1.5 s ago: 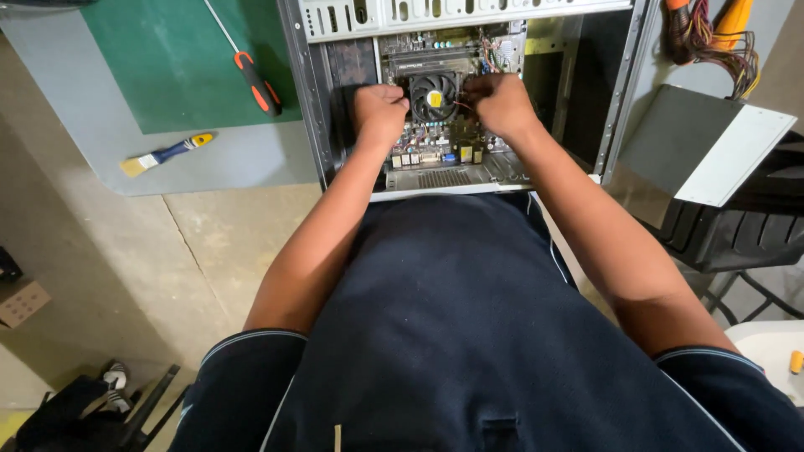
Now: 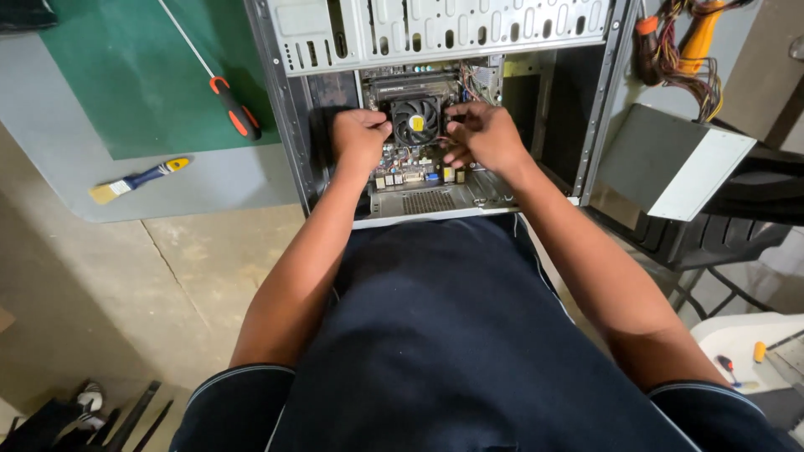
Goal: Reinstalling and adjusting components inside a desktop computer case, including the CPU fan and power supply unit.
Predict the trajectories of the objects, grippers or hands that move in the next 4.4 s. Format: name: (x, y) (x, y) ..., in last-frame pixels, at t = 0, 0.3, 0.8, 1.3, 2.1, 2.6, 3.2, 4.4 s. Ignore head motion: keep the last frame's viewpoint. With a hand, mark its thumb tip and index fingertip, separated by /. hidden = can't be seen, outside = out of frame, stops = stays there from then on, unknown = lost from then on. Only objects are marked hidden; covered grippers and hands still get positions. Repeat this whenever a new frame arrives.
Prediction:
left hand: (391, 126)/(385, 118) (390, 125)/(385, 119) (399, 119)/(384, 117) (428, 160)/(402, 81) (392, 135)/(406, 95) (441, 122)/(411, 97) (432, 118)/(411, 96) (435, 140)/(397, 94)
right hand: (450, 129)/(447, 117) (452, 124)/(444, 116) (464, 118)/(459, 115) (451, 123)/(451, 113) (446, 119)/(444, 109) (459, 136)/(450, 118) (441, 122)/(442, 129) (453, 132)/(448, 133)

